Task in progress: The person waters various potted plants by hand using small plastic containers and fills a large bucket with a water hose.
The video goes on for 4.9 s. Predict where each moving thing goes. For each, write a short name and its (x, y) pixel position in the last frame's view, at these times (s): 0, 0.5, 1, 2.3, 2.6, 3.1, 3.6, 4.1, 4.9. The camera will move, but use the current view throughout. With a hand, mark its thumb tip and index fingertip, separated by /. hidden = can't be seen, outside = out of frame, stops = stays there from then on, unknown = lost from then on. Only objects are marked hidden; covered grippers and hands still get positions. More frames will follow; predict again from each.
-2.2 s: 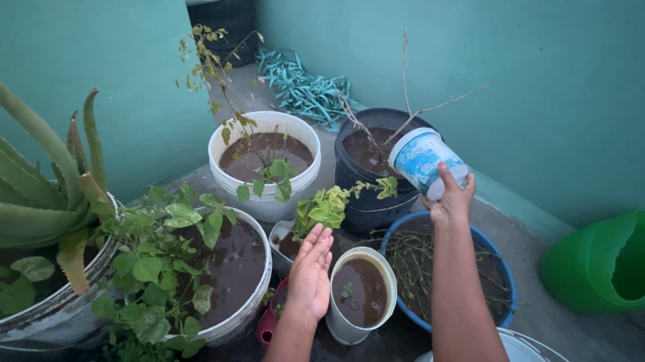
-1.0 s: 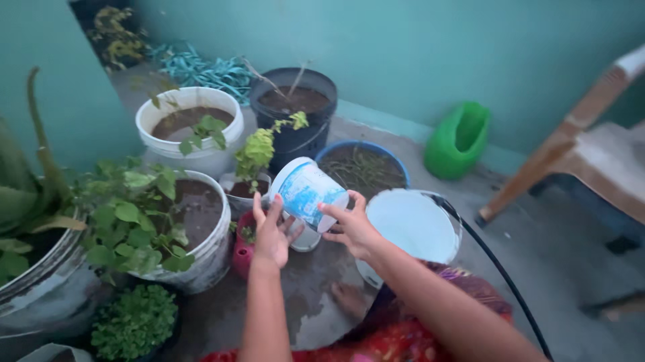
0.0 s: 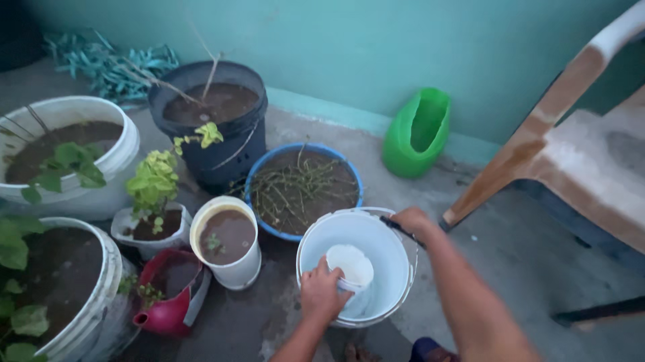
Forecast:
small white and blue plastic tub: (349, 269) (343, 261) (349, 270) (346, 268) (348, 268) (347, 268) (341, 259) (344, 249) (341, 247)
black water hose with nozzle: (397, 226) (359, 230) (365, 238) (363, 237) (362, 242) (360, 243) (368, 243) (363, 249) (367, 238)
left hand: (351, 297)/(342, 279) (352, 291)/(345, 275) (360, 248)/(339, 228) (357, 242)/(351, 237) (358, 245)/(351, 241) (356, 245)/(349, 242) (357, 277)/(341, 258) (346, 279)/(344, 271) (350, 277)/(342, 268)
right hand: (390, 215)/(402, 222) (350, 223)/(357, 229) (360, 231)/(359, 234) (366, 231)/(359, 227) (366, 239)/(361, 232) (358, 236)/(368, 235) (366, 234)/(377, 238) (362, 241)/(374, 242) (367, 232)/(365, 231)

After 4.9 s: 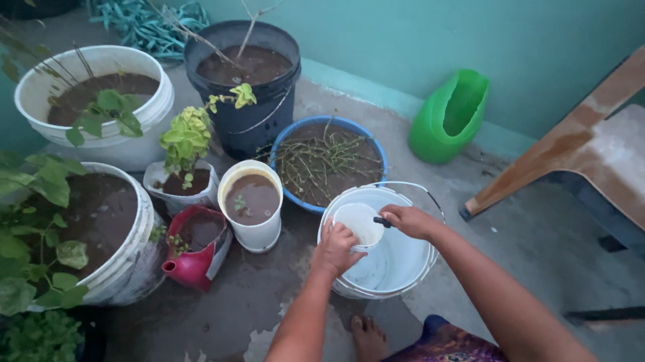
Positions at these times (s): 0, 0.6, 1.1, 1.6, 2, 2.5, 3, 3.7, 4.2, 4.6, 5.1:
black water hose with nozzle: (384, 221) (382, 220) (385, 217) (387, 221) (387, 218) (383, 211) (390, 209) (386, 212) stops
left hand: (364, 257)/(357, 247) (364, 257)/(357, 246) (365, 252)/(361, 244) (366, 252)/(361, 241) (363, 253)/(360, 244) (363, 253)/(362, 243) (357, 243)/(362, 238) stops
right hand: (385, 215)/(382, 215) (381, 213)/(379, 214) (384, 211)/(385, 211) (376, 230)/(378, 207) (377, 229)/(380, 209) (380, 223)/(382, 202) (380, 219)/(385, 200) (378, 223)/(383, 199) stops

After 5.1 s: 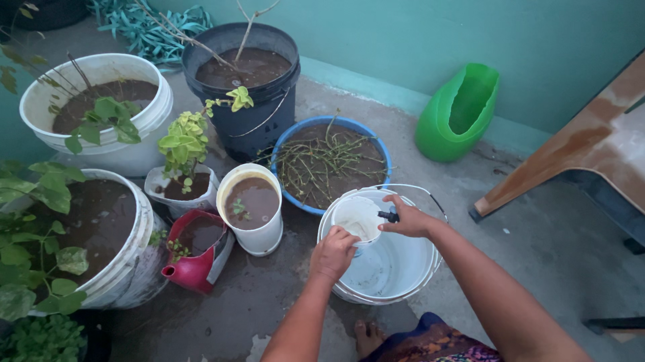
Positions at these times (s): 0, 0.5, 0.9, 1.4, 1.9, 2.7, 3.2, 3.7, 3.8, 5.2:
black water hose with nozzle: (390, 216) (393, 213) (398, 207) (404, 210) (404, 211) (390, 211) (393, 211) (402, 211) stops
right hand: (381, 230)/(386, 200) (381, 224)/(386, 200) (384, 214)/(389, 193) (406, 187)/(396, 196) (403, 188)/(416, 205) (383, 198)/(404, 209) (383, 200)/(409, 214) (393, 196)/(417, 218) (393, 196)/(417, 218) (403, 200)/(416, 214)

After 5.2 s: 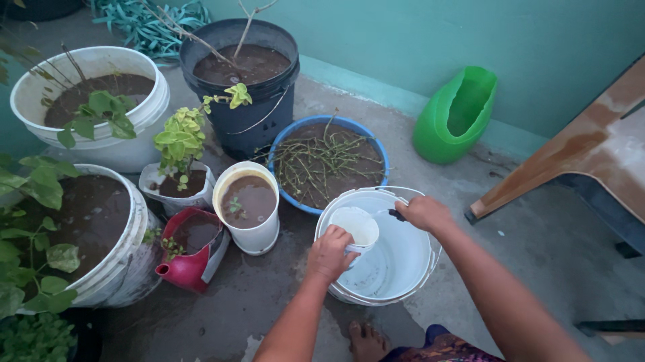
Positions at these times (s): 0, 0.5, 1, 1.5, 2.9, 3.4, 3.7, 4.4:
small white and blue plastic tub: (354, 231) (356, 234) (355, 235) (355, 234) (355, 232) (335, 197) (327, 169) (316, 105)
black water hose with nozzle: (398, 214) (403, 215) (389, 209) (396, 214) (396, 211) (437, 228) (437, 228) hidden
left hand: (358, 256)/(351, 245) (359, 259)/(351, 248) (358, 259)/(351, 247) (358, 258)/(351, 246) (358, 258)/(351, 247) (345, 221)/(333, 210) (330, 194)/(313, 180) (277, 131)/(251, 103)
right hand: (399, 202)/(412, 216) (398, 202)/(412, 217) (392, 202)/(404, 210) (396, 204)/(406, 212) (399, 199)/(400, 203) (400, 179)/(392, 179) (366, 181)/(335, 180) (359, 110)/(325, 107)

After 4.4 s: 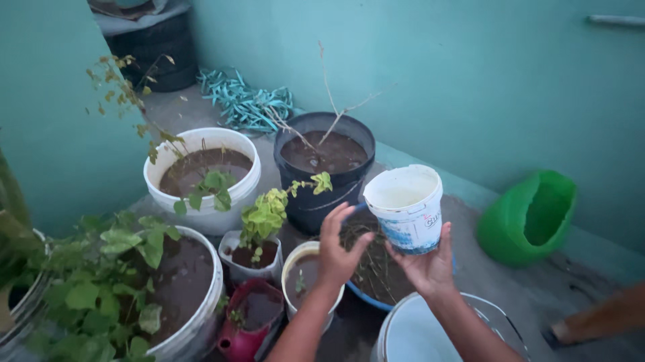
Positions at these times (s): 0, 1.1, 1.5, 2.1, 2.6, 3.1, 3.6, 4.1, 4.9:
small white and blue plastic tub: (405, 208) (370, 177) stops
left hand: (372, 234)/(351, 207) (296, 181)/(302, 171) (280, 168)/(287, 155) (266, 169)/(275, 156) (271, 172)/(280, 160) (251, 167)/(261, 159) (279, 178)/(288, 171) stops
right hand: (452, 222)/(413, 209) (399, 185)/(383, 185) (399, 183)/(384, 183) (395, 185)/(380, 184) (389, 180)/(377, 185) (391, 179)/(379, 185) (391, 176)/(376, 181) stops

